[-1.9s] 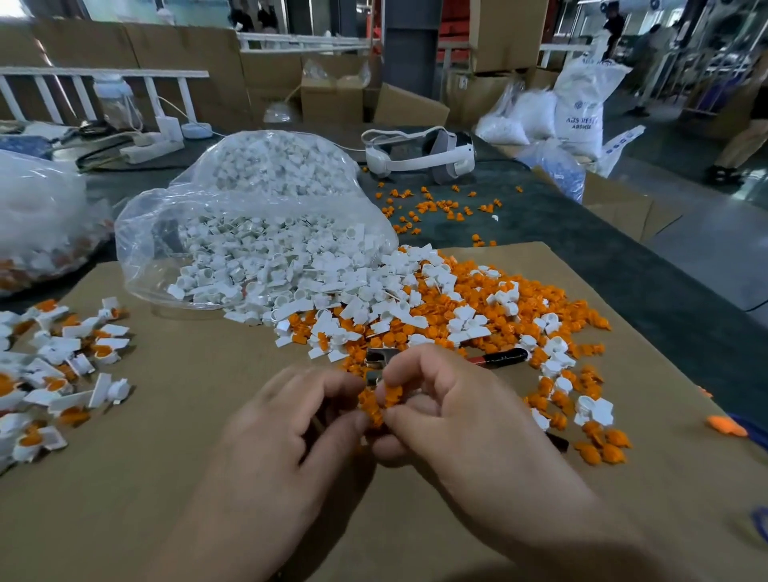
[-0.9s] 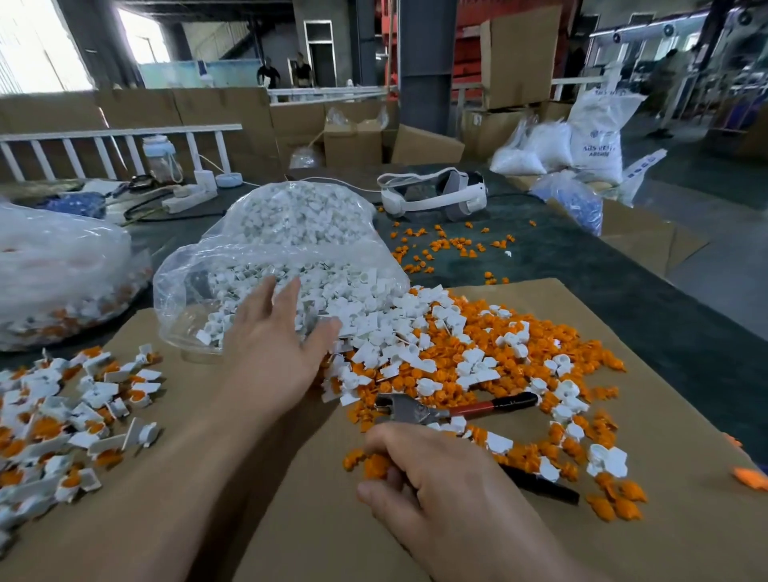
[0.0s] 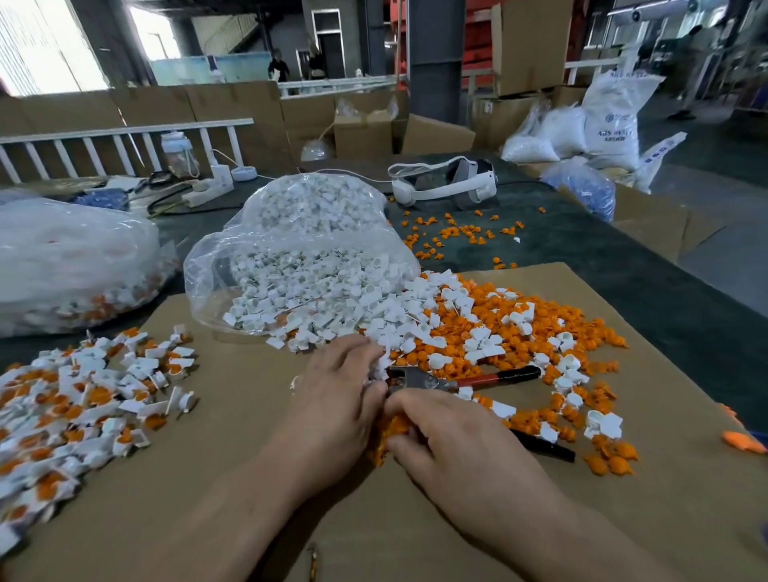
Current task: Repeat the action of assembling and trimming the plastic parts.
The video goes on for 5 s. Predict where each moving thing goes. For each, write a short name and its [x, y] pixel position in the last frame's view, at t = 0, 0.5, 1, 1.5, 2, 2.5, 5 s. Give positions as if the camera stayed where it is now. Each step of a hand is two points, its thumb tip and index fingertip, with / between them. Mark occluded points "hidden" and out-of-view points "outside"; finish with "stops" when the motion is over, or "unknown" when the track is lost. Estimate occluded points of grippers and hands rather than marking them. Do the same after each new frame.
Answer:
handful of white plastic parts: [374, 360] [354, 365] stops
white plastic tabbed part: hidden [296, 403] [301, 378] [352, 395] [380, 413] [373, 401] [366, 413]
orange plastic cap: hidden hidden [405, 419] [390, 392] [397, 385] [401, 385] hidden
left hand: [380, 374]/[381, 343] [298, 400]/[322, 374] [305, 372]/[310, 355] [361, 397]/[350, 400] [368, 420]/[373, 408] [378, 426]/[368, 387] [395, 458]/[392, 415]
right hand: [379, 432]/[376, 422] [383, 429]/[393, 427] [377, 427]/[387, 418] [394, 393]/[375, 387] [403, 387]/[379, 380] [403, 378]/[379, 374] [378, 384]/[352, 379]

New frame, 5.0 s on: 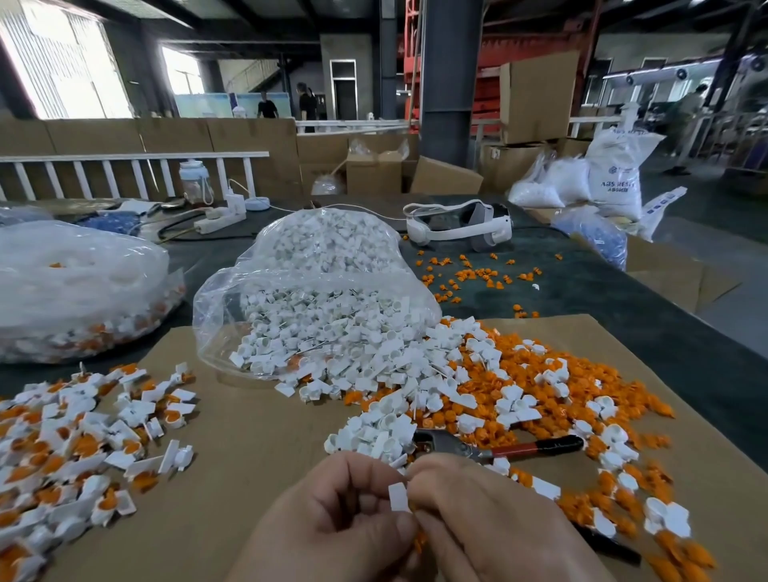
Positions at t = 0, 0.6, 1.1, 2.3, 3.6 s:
red-handled cutting pliers: [480, 455] [477, 470] [473, 466] [444, 476] [443, 495]
white plastic tabbed part: [400, 497] [381, 488] [377, 481] [345, 454] [349, 458]
orange plastic cap: hidden [391, 494] [389, 487] [359, 458] [361, 467]
left hand: [440, 567]/[427, 499] [405, 519]/[390, 501] [394, 510]/[385, 503] [363, 491]/[357, 461] [367, 485]/[357, 467]
right hand: [410, 458]/[378, 447] [492, 504]/[477, 403] [496, 498]/[473, 416] [491, 533]/[440, 442] [458, 533]/[482, 533]

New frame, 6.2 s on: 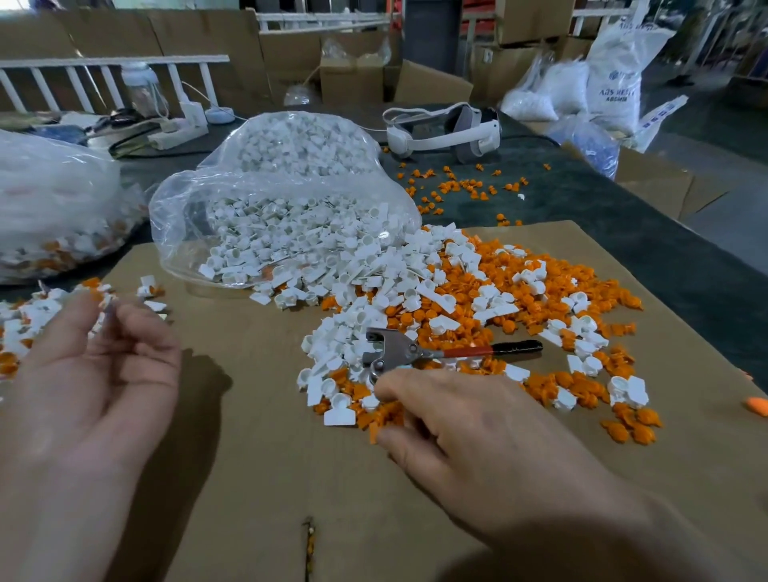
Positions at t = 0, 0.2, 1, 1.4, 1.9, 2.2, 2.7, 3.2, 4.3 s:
white plastic tabbed part: hidden hidden [336, 386] [335, 379] [344, 362] [360, 361] [358, 361] [369, 368] [363, 372]
orange plastic cap: hidden hidden hidden hidden [403, 368] [405, 356] [390, 366] [385, 373] [380, 382]
right hand: [364, 429]/[351, 382] [352, 442]/[345, 365] [381, 396]/[382, 386] [390, 383]/[376, 375] [403, 351]/[388, 363] [407, 359]/[375, 349] [401, 367]/[375, 360] [387, 376]/[381, 383] [378, 391]/[360, 380]

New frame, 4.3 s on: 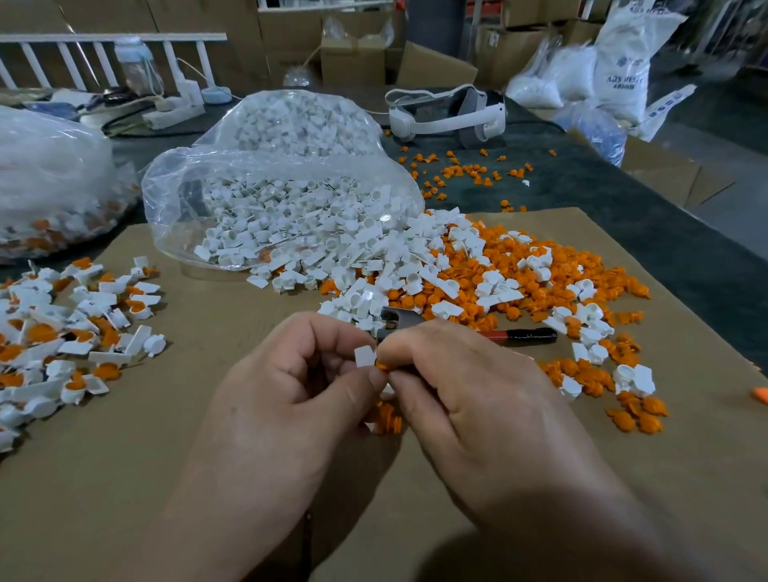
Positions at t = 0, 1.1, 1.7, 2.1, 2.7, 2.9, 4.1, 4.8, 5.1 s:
red-handled cutting pliers: [414, 320] [424, 350] [423, 352] [424, 360] [427, 369] [425, 368] [407, 327] stops
white plastic tabbed part: [366, 356] [315, 321] [318, 323] [333, 332] [337, 336] [333, 331] [382, 370] stops
orange plastic cap: [383, 366] [332, 325] [336, 325] [350, 340] [353, 345] [349, 341] [398, 373] stops
left hand: [381, 377]/[368, 344] [335, 347]/[333, 322] [333, 346]/[336, 322] [339, 354]/[342, 334] [339, 360]/[344, 337] [345, 360]/[341, 335] [407, 400]/[381, 349] [407, 423]/[398, 353] [417, 422]/[392, 351]
right hand: [381, 376]/[363, 364] [439, 383]/[425, 345] [438, 384]/[414, 351] [420, 384]/[408, 352] [411, 404]/[442, 391] [402, 397]/[449, 397] [404, 382]/[401, 379] [399, 370]/[392, 384] [401, 371]/[391, 375]

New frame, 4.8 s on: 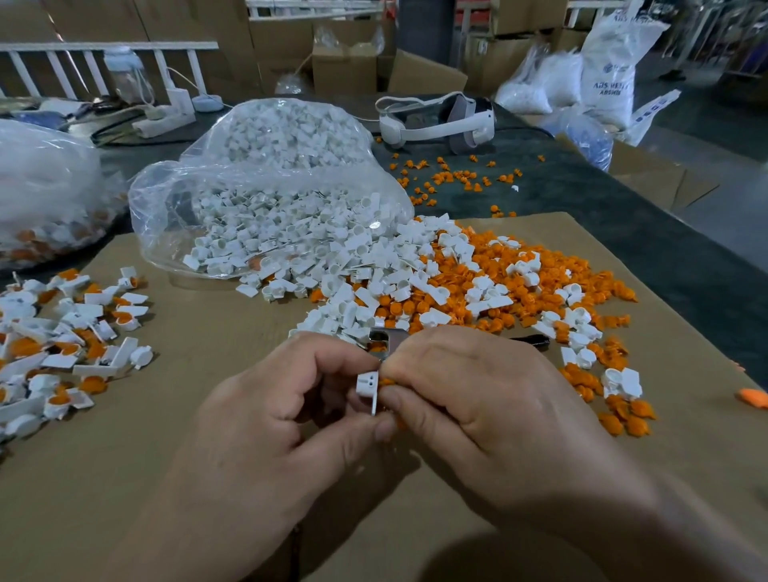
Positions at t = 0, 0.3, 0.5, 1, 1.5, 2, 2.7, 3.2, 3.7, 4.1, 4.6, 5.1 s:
red-handled cutting pliers: [394, 338] [394, 338] [394, 338] [394, 338] [394, 338] [394, 338] [394, 338] [394, 338] [394, 338] [394, 338] [394, 338] [436, 365]
white plastic tabbed part: [368, 385] [368, 384] [351, 366] hidden hidden hidden hidden hidden hidden hidden hidden hidden
orange plastic cap: [385, 382] [384, 383] [370, 361] hidden hidden hidden hidden hidden hidden hidden hidden hidden
white plastic tabbed part: hidden hidden hidden hidden [305, 372] [332, 367] [342, 368] [344, 355] [344, 362] [364, 372] [361, 377] [332, 362]
orange plastic cap: hidden hidden hidden hidden hidden hidden [389, 369] [400, 364] [377, 366] [377, 379] [371, 383] [346, 367]
left hand: [393, 434]/[384, 362] [402, 434]/[379, 361] [380, 407]/[359, 343] [140, 262]/[173, 295] [322, 379]/[326, 357] [332, 365]/[333, 360] [343, 366]/[329, 371] [347, 392]/[334, 389] [373, 383]/[351, 368] [379, 398]/[366, 372] [368, 406]/[368, 373] [342, 382]/[342, 371]
right hand: [385, 380]/[380, 394] [388, 380]/[379, 384] [383, 378]/[366, 366] [352, 420]/[351, 388] [309, 453]/[315, 399] [367, 409]/[366, 395] [387, 359]/[377, 371] [396, 351]/[378, 358] [393, 358]/[376, 367] [370, 385]/[355, 380] [363, 387]/[347, 374] [440, 389]/[433, 313]

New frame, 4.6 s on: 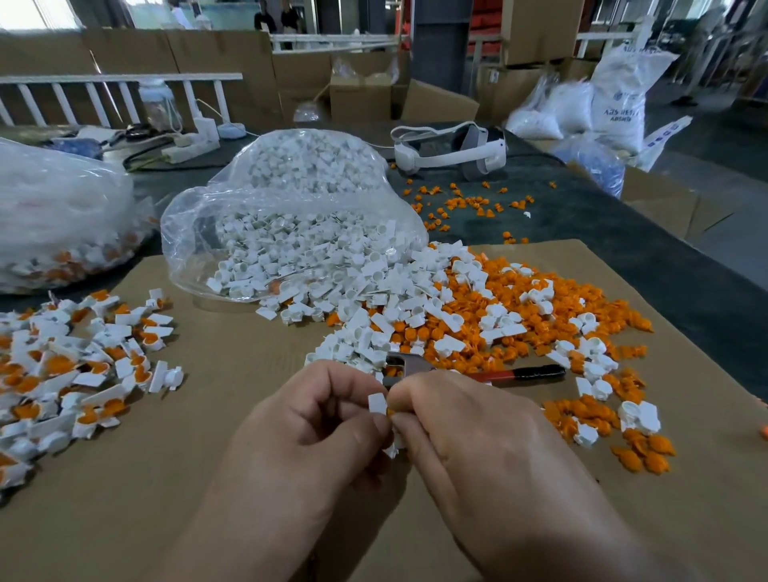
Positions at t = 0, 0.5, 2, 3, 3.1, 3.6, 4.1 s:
red-handled cutting pliers: [438, 371] [451, 393] [438, 391] [436, 404] stops
white plastic tabbed part: [378, 404] [350, 388] [331, 363] [345, 374] [348, 376] [344, 371] [343, 366]
orange plastic cap: [389, 412] [363, 394] [349, 367] [358, 382] [361, 386] [358, 381] [356, 377]
left hand: [386, 434]/[385, 401] [358, 408]/[359, 398] [344, 386]/[350, 365] [358, 399]/[357, 380] [352, 400]/[356, 378] [343, 393]/[352, 382] [340, 388]/[348, 365]
right hand: [381, 415]/[366, 402] [455, 418]/[447, 341] [445, 430]/[417, 363] [433, 429]/[419, 400] [421, 429]/[429, 414] [423, 436]/[446, 427] [411, 430]/[455, 427]

